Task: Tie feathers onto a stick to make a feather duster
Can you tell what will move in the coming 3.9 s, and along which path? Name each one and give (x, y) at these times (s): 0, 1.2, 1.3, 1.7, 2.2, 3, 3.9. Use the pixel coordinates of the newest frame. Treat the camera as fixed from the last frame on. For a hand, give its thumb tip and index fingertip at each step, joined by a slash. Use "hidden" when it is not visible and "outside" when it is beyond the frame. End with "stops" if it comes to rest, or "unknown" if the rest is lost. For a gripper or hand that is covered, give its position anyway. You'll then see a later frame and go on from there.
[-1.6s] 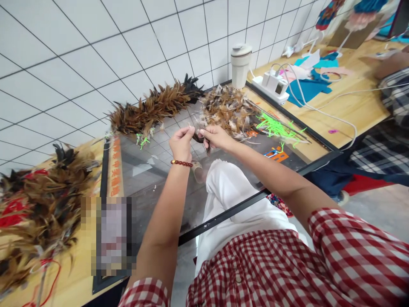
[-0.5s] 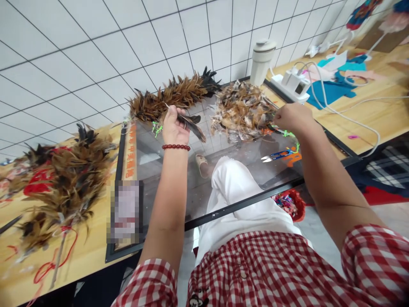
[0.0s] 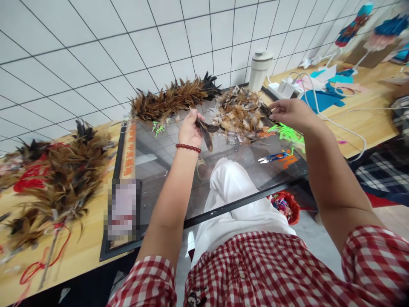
bunch of dark brown feathers: hidden (216, 136) (218, 137) (226, 149) (230, 151) (221, 147) (220, 145)
single dark feather: (266, 111) (228, 132) hidden hidden hidden hidden hidden
right hand: (270, 118)/(267, 113) (249, 112)/(248, 120) (249, 111)/(247, 119) (235, 128)/(232, 130) unknown

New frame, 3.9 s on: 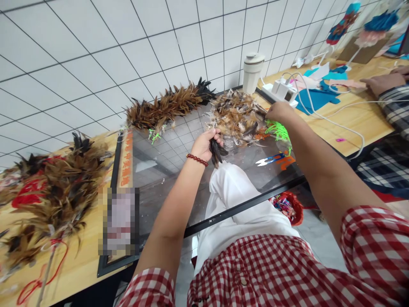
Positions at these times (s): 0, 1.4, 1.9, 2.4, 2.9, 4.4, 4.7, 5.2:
left hand: (218, 128)/(218, 131) (211, 127)/(213, 129) (213, 130)/(216, 132) (224, 127)/(225, 131) (222, 129)/(223, 133) (215, 133)/(217, 137) (212, 134)/(214, 139) (214, 133)/(214, 139)
right hand: (266, 117)/(269, 117) (268, 125)/(265, 127) (265, 119)/(264, 118) (228, 128)/(235, 127) (232, 132)/(235, 132) (255, 129)/(251, 130) (253, 138)/(251, 138) (237, 126)/(239, 124)

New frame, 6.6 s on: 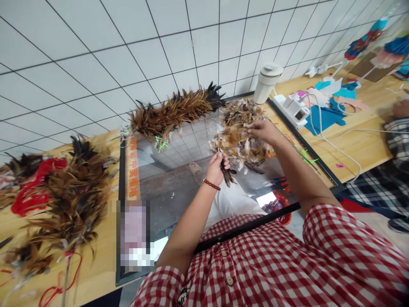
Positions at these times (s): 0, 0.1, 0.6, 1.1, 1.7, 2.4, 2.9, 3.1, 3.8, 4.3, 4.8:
bunch of dark brown feathers: (226, 172) (226, 172) (205, 171) (186, 168) (189, 167) (189, 168) (189, 167) (189, 167) (189, 166) (186, 171) (184, 172)
tuft of brown and black feathers: hidden hidden hidden hidden hidden hidden hidden (156, 135) (173, 137) (183, 144) hidden
short green string: hidden hidden hidden hidden hidden hidden hidden (175, 145) (192, 143) (207, 141) (213, 159)
left hand: (223, 150)/(223, 156) (223, 151)/(223, 156) (193, 153)/(195, 156) (171, 154)/(172, 156) (172, 154)/(173, 155) (172, 153)/(174, 155) (171, 153)/(173, 155) (171, 153)/(173, 155) (172, 153)/(172, 155) (164, 151)/(169, 160) (209, 150)/(209, 158)
right hand: (247, 133)/(247, 132) (252, 124)/(255, 125) (220, 126)/(216, 125) (174, 140)/(167, 140) (171, 140)/(168, 139) (176, 147)/(174, 148) (159, 141)/(166, 140) (161, 137)/(165, 139) (183, 146)/(185, 146) (206, 143)/(204, 143) (215, 158)/(210, 159)

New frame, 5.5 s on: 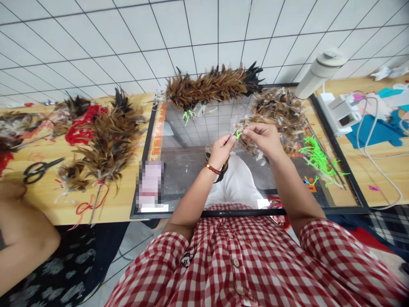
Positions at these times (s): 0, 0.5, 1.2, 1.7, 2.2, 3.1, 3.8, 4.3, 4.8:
bunch of dark brown feathers: (221, 166) (219, 165) (223, 170) (225, 165) (230, 172) (231, 175) (224, 180) (226, 179) (226, 171)
short green string: (238, 134) (229, 133) (243, 143) (253, 154) (252, 152) (252, 149) (244, 146) (233, 141) (222, 135)
left hand: (239, 136)/(235, 144) (231, 135)/(225, 140) (246, 149)/(238, 151) (237, 136)/(234, 141) (248, 152)/(242, 154) (241, 140)/(238, 148) (249, 151)/(242, 159) (242, 154)/(239, 157) (227, 132)/(227, 141)
right hand: (241, 130)/(243, 134) (242, 130)/(243, 131) (248, 123)/(250, 128) (255, 129)/(257, 130) (239, 147)/(240, 154) (255, 117)/(252, 120) (232, 141)/(232, 134) (232, 144)/(231, 145) (228, 144)/(229, 138)

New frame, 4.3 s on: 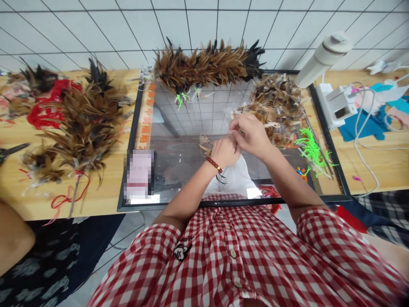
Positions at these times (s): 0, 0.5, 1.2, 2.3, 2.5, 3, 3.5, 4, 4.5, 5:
bunch of dark brown feathers: (221, 169) (222, 161) (220, 159) (242, 155) (241, 155) (242, 160) (242, 164) (229, 158) (222, 162) (219, 168)
short green string: (231, 129) (219, 122) (230, 133) (224, 126) (220, 126) (234, 132) (228, 137) (229, 135) (232, 127) (238, 132)
left hand: (239, 143)/(236, 147) (225, 119)/(224, 129) (243, 135)/(237, 136) (236, 122)/(229, 128) (230, 122)/(225, 126) (219, 124)/(214, 120) (236, 126)/(235, 135) (232, 126)/(230, 130) (228, 135)/(230, 126) (235, 148)/(234, 138)
right hand: (230, 133)/(229, 133) (227, 132)/(227, 126) (235, 126)/(238, 127) (226, 111)/(231, 114) (236, 129)/(233, 119) (237, 135)/(236, 140) (231, 137)/(232, 145) (233, 131)/(227, 129) (239, 124)/(239, 127) (232, 138)/(225, 131)

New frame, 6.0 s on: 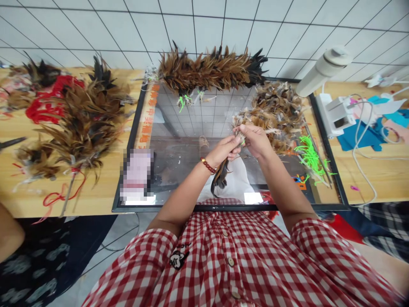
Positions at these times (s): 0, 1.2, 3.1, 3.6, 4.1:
bunch of dark brown feathers: (221, 172) (223, 170) (225, 165) (221, 165) (214, 162)
short green string: (243, 141) (240, 133) (241, 130) (239, 135) (228, 130)
left hand: (244, 136)/(240, 144) (233, 143)/(231, 135) (234, 129)/(233, 135) (233, 131)/(229, 137) (233, 124)/(229, 134)
right hand: (240, 126)/(235, 132) (233, 137)/(233, 131) (239, 128)/(240, 132) (244, 131)/(241, 131) (226, 131)/(234, 138)

